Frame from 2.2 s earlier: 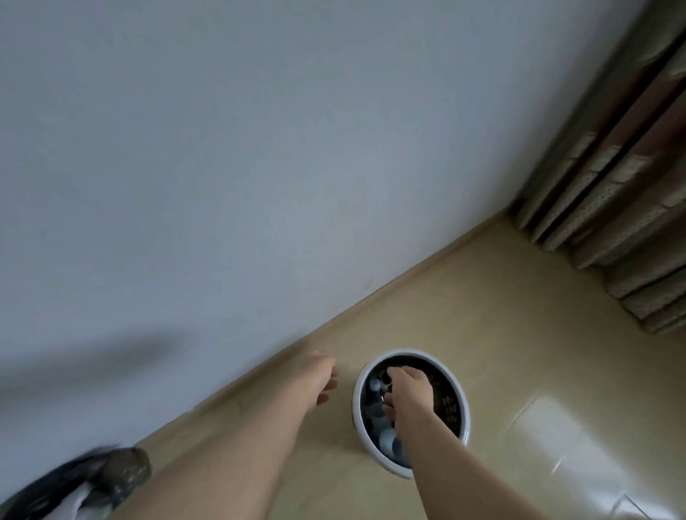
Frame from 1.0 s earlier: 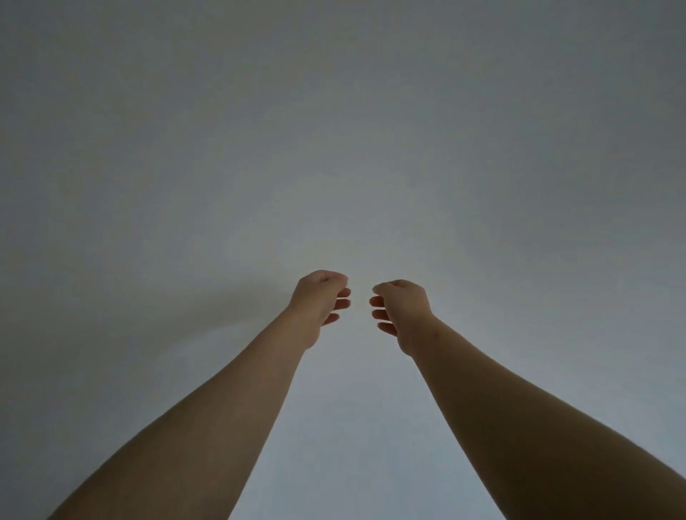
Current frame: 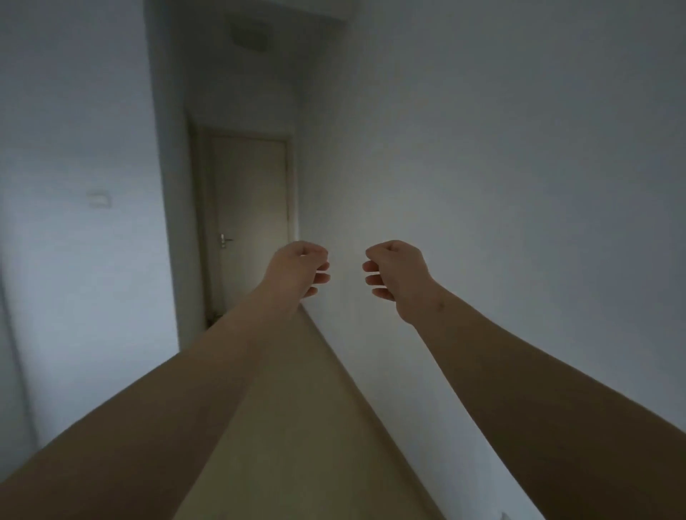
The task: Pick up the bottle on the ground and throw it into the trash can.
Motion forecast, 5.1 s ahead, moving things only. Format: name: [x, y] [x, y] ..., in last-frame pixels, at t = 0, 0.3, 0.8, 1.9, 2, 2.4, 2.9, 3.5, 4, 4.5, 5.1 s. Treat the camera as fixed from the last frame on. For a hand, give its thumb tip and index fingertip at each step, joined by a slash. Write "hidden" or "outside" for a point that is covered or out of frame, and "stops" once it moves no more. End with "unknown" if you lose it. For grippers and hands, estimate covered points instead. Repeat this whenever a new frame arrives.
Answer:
left hand: [323, 251]/[329, 252] [179, 268]/[182, 269] [42, 286]/[49, 284] outside outside outside outside unknown
right hand: [370, 255]/[367, 257] [223, 273]/[218, 272] [86, 281]/[81, 282] outside outside outside outside unknown

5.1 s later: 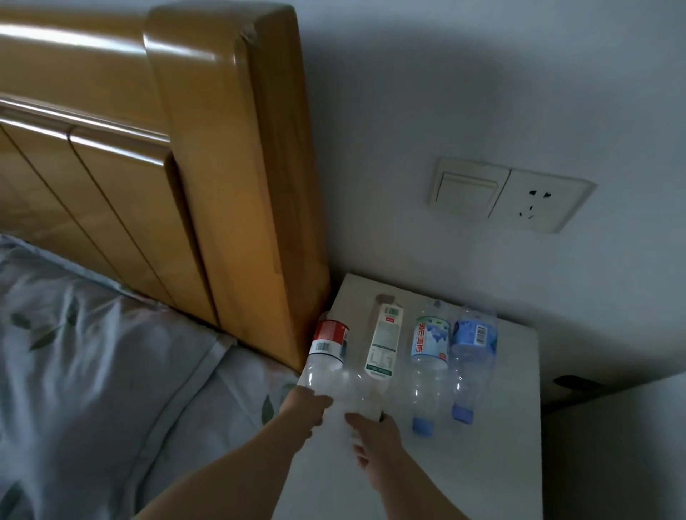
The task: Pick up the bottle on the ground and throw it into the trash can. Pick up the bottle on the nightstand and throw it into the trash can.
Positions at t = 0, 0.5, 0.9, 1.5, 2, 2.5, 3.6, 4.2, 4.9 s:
red-capped plastic bottle: [324, 360] [303, 408] outside hidden hidden hidden hidden hidden hidden
white-capped clear bottle with white label: [378, 359] [366, 397] outside hidden hidden hidden hidden hidden hidden
left hand: [332, 399]/[320, 397] [278, 419]/[279, 440] outside unknown
right hand: [344, 422]/[349, 422] [340, 416]/[338, 456] outside unknown

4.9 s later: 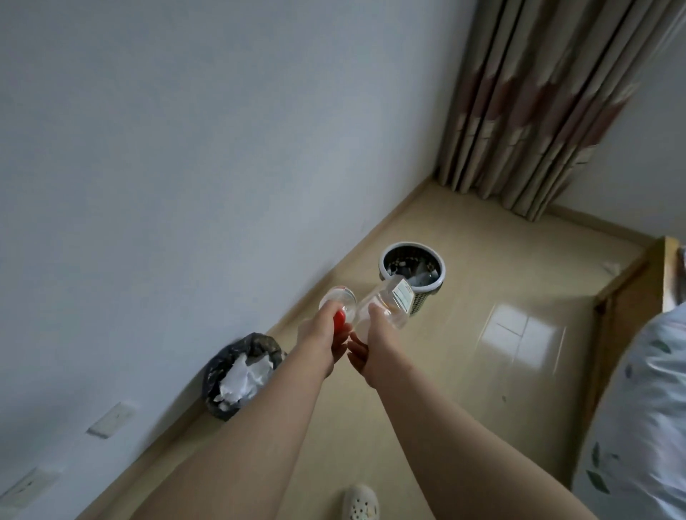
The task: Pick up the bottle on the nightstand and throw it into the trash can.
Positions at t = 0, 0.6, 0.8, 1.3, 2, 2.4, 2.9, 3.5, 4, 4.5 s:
red-capped plastic bottle: [338, 306] [401, 194] [413, 187] [422, 199] [403, 245] [410, 247] [410, 247] hidden hidden hidden
white-capped clear bottle with white label: [386, 305] [429, 200] [437, 192] [440, 211] [417, 251] [422, 246] [422, 246] hidden hidden hidden
left hand: [344, 304]/[344, 315] [401, 198]/[403, 203] [411, 191]/[410, 194] [420, 202]/[424, 200] [403, 246]/[405, 245] [408, 233]/[413, 229] [414, 183]/[420, 181] [294, 67]/[295, 66] unknown
right hand: [367, 305]/[361, 322] [416, 200]/[408, 211] [427, 196]/[422, 205] [440, 215]/[439, 223] [420, 250]/[420, 260] [429, 240]/[426, 243] [421, 184]/[416, 191] [308, 71]/[308, 71] outside unknown

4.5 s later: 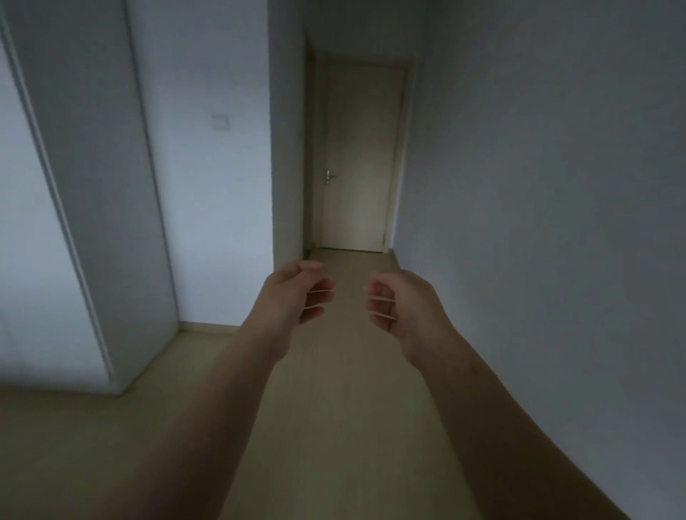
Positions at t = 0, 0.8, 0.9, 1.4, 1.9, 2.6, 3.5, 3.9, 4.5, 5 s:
left hand: [321, 265]/[328, 267] [103, 223]/[110, 221] [77, 225]/[84, 223] outside outside outside outside outside outside outside
right hand: [373, 275]/[370, 278] [136, 228]/[131, 229] [110, 230]/[105, 230] outside outside outside outside outside outside outside

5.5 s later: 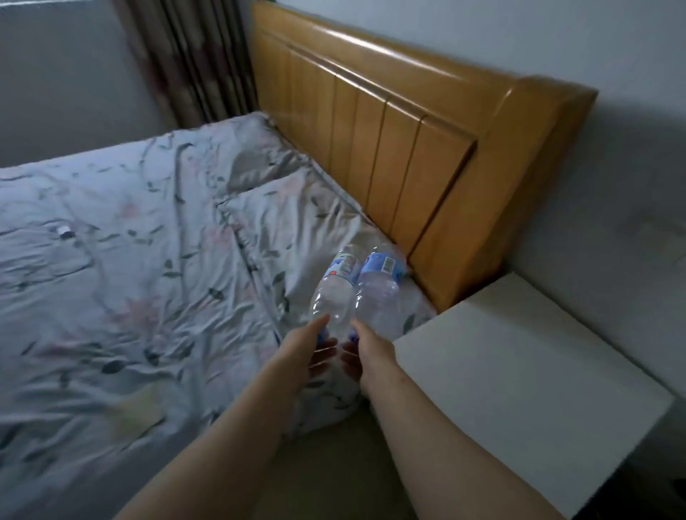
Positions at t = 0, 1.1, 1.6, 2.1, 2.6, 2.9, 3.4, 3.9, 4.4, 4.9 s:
blue-capped bottle with colorful label: [336, 287] outside hidden hidden hidden hidden hidden hidden hidden outside
purple-capped bottle with blue label: [376, 287] outside hidden hidden hidden hidden hidden hidden hidden outside
left hand: [329, 317]/[331, 335] outside unknown
right hand: [346, 321]/[342, 335] outside outside unknown

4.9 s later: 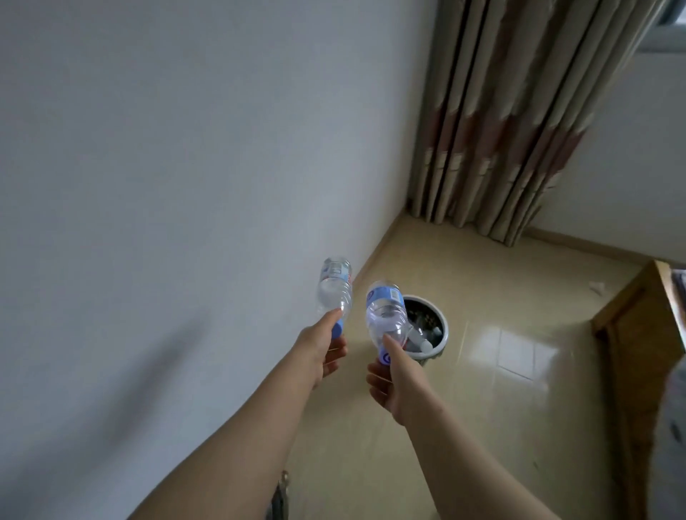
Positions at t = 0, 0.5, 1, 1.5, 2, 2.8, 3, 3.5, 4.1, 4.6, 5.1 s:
red-capped plastic bottle: [401, 340] [401, 340] [401, 340] [401, 340] [401, 340] [401, 340] [401, 340] [401, 340] hidden hidden [306, 445]
white-capped clear bottle with white label: [417, 338] [417, 338] [417, 338] [417, 338] [417, 338] [417, 338] [417, 338] [417, 338] [405, 344] [361, 380] [319, 414]
blue-capped bottle with colorful label: [334, 292] [431, 236] [419, 225] [435, 257] [411, 302] [403, 323] [403, 323] [403, 323] [391, 343] [347, 390] [298, 421]
purple-capped bottle with blue label: [386, 316] [474, 250] [455, 230] [463, 243] [438, 295] [439, 311] [439, 311] [439, 311] [425, 319] [378, 341] [340, 376]
white-rimmed lattice trash basket: [416, 330] [416, 330] [416, 330] [416, 330] [416, 330] [416, 330] [416, 330] [416, 330] [402, 345] [353, 379] [317, 407]
left hand: [339, 308]/[344, 332] [429, 245]/[437, 258] [418, 229]/[425, 239] [438, 262]/[450, 268] [415, 306]/[424, 312] [398, 339]/[401, 349] [409, 337]/[410, 337] [411, 349]/[412, 346] [407, 367]/[405, 368] [369, 413]/[371, 413] [317, 443]/[320, 450]
right hand: [379, 337]/[372, 358] [470, 258]/[470, 274] [454, 240]/[462, 246] [472, 249]/[479, 258] [442, 299]/[449, 310] [447, 327]/[453, 331] [449, 321]/[457, 321] [440, 333]/[446, 341] [434, 349]/[432, 348] [396, 376]/[396, 376] [348, 408]/[349, 410]

